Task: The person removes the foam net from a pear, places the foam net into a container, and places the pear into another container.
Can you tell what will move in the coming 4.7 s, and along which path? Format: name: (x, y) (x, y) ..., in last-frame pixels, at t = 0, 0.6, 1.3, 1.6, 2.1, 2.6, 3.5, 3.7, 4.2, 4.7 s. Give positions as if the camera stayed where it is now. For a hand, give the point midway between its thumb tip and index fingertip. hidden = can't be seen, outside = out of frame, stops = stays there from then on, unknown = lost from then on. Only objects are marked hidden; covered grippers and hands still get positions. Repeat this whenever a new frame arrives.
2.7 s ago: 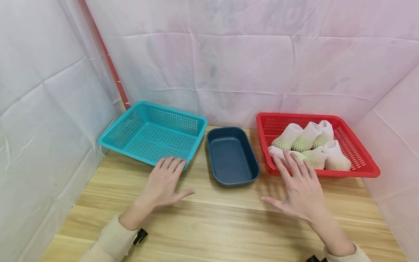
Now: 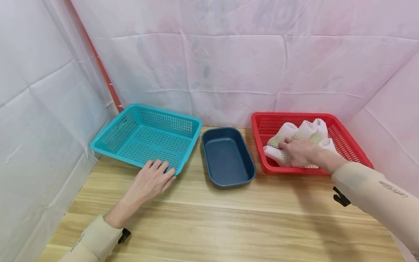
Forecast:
green pear: (286, 159) (289, 158) (291, 149) (292, 145) (297, 139) (285, 151) (252, 195) (246, 202) (237, 215) (232, 219)
white foam net: (279, 156) (282, 157) (284, 150) (285, 146) (288, 140) (278, 150) (249, 193) (243, 200) (234, 214) (229, 218)
right hand: (288, 157) (296, 158) (300, 150) (303, 146) (306, 141) (294, 152) (258, 196) (252, 204) (243, 217) (238, 222)

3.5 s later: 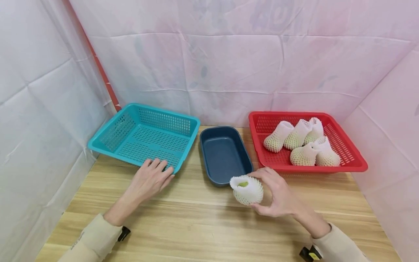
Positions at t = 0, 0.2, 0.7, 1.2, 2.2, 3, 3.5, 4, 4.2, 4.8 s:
green pear: (249, 191) (244, 199) (235, 212) (230, 216) stops
white foam net: (247, 190) (241, 197) (232, 211) (227, 215) stops
left hand: (175, 174) (175, 174) (175, 174) (174, 175) (174, 174) (183, 174) (207, 192) (222, 207) (225, 210) (233, 215)
right hand: (255, 193) (249, 201) (241, 214) (236, 219) (234, 220) (244, 210) (263, 183) (284, 169) (291, 168) (295, 167)

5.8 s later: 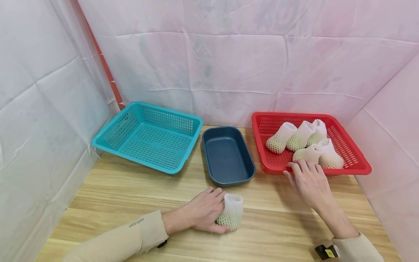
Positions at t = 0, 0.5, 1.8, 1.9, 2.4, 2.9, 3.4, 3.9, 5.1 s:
white foam net: (231, 212) (230, 213) (231, 209) (231, 208) (231, 195) (234, 173) (238, 159) (237, 157) (230, 167)
left hand: (232, 220) (232, 219) (232, 215) (233, 215) (232, 201) (231, 178) (233, 162) (234, 159) (239, 189)

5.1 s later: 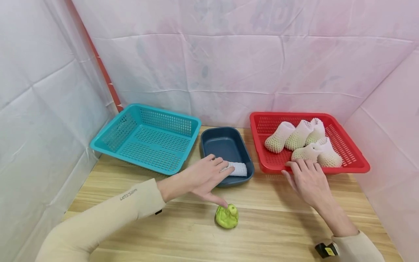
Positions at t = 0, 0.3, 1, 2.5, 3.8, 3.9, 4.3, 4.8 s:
green pear: (227, 216) (227, 216) (227, 216) (226, 213) (186, 141) (182, 136) (172, 127) (173, 127)
left hand: (238, 189) (237, 203) (238, 222) (235, 215) (192, 143) (188, 139) (177, 130) (179, 130)

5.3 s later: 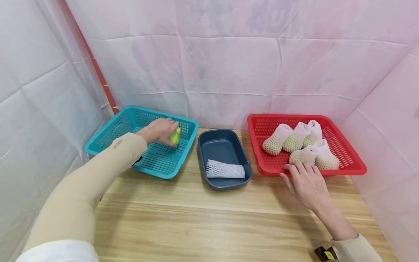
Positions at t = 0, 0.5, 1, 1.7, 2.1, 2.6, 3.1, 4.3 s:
left hand: (180, 138) (183, 139) (181, 139) (185, 139) (184, 154) (183, 167) (178, 175) (175, 177)
right hand: (293, 172) (293, 172) (293, 172) (293, 171) (293, 172) (293, 172) (292, 160) (283, 137)

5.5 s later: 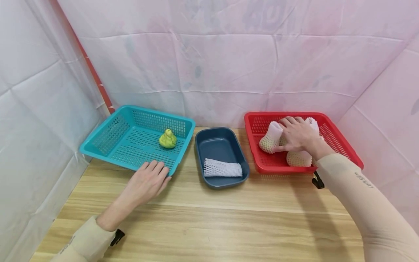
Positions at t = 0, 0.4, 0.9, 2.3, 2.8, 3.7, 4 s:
pear in white foam net: (270, 138) (268, 141) (266, 146) (267, 145) (271, 138) (265, 161) (258, 175)
right hand: (283, 137) (279, 143) (276, 146) (278, 145) (283, 137) (269, 157) (260, 174)

